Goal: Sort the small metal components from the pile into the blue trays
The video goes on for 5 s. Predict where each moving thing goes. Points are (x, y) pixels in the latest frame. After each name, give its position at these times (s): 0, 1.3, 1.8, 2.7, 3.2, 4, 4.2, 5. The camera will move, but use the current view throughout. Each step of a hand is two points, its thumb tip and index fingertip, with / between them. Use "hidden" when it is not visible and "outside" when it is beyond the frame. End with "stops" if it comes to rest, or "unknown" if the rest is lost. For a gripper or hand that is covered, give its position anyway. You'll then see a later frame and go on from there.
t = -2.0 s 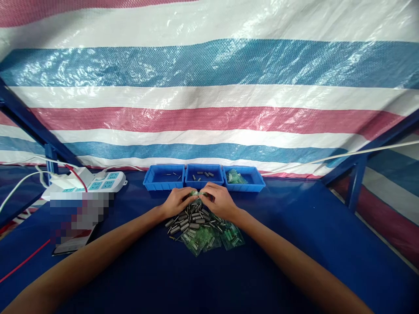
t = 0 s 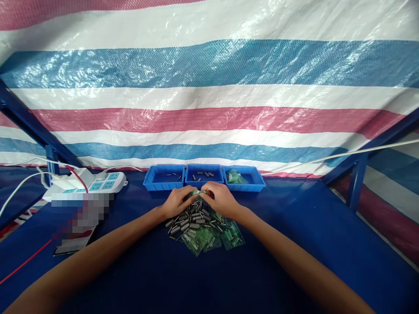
left hand: (196, 196)/(199, 194) (197, 200)/(200, 196) (195, 196)/(198, 192) (195, 195)/(193, 197) (195, 195)/(191, 199) (194, 195)/(193, 198) (194, 195)/(192, 198) (195, 197)/(190, 201)

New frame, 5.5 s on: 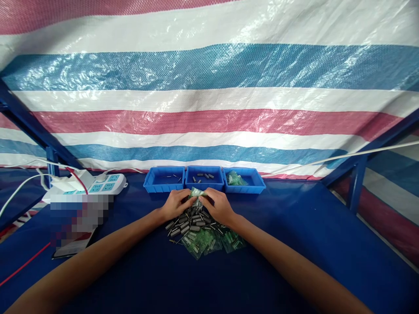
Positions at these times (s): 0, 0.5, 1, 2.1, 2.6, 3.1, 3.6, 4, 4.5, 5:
small green plastic bag of metal pins: (196, 194) (198, 193) (202, 189) (230, 179) (234, 179) stops
thin metal pin: hidden hidden hidden hidden hidden (208, 195) (200, 194) (199, 194) stops
left hand: (195, 198)/(187, 204) (195, 198)/(193, 199) (194, 195)/(194, 197) (194, 193)/(194, 197) (194, 193)/(194, 197) (194, 193)/(194, 195) (196, 197)/(198, 193) (194, 194)/(195, 194) (195, 198)/(196, 198) (194, 196)/(195, 197)
right hand: (201, 198)/(207, 204) (200, 198)/(207, 204) (206, 189)/(209, 194) (228, 176)/(226, 179) (220, 197)/(220, 199) (209, 196)/(208, 197) (204, 193)/(204, 198) (203, 192)/(204, 199) (201, 194)/(209, 208) (203, 197)/(199, 197)

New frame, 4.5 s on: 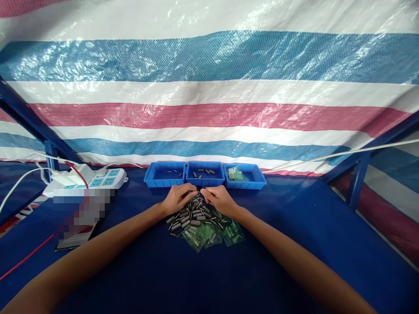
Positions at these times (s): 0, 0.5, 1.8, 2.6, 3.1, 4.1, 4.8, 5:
left hand: (196, 193)/(197, 192) (195, 191)/(196, 192) (195, 190)/(195, 190) (196, 191)/(202, 189) (197, 192)/(203, 190) (196, 192)/(203, 184) (194, 191)/(196, 194) (196, 193)/(199, 191)
right hand: (202, 189)/(209, 203) (204, 192)/(200, 192) (204, 195)/(198, 192) (198, 202)/(200, 192) (197, 204)/(201, 194) (199, 201)/(202, 193) (203, 193)/(202, 196) (203, 193)/(203, 197)

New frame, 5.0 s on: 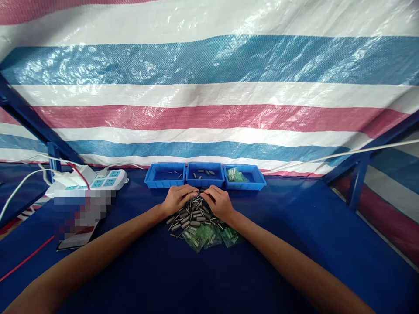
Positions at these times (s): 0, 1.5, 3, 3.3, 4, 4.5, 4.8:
thin metal pin: (199, 192) (191, 180) hidden hidden hidden hidden hidden
left hand: (196, 194)/(199, 191) (189, 181)/(194, 181) (196, 192)/(198, 188) (195, 193)/(197, 192) (197, 197)/(200, 191) (196, 196)/(199, 189) (196, 193)/(198, 186)

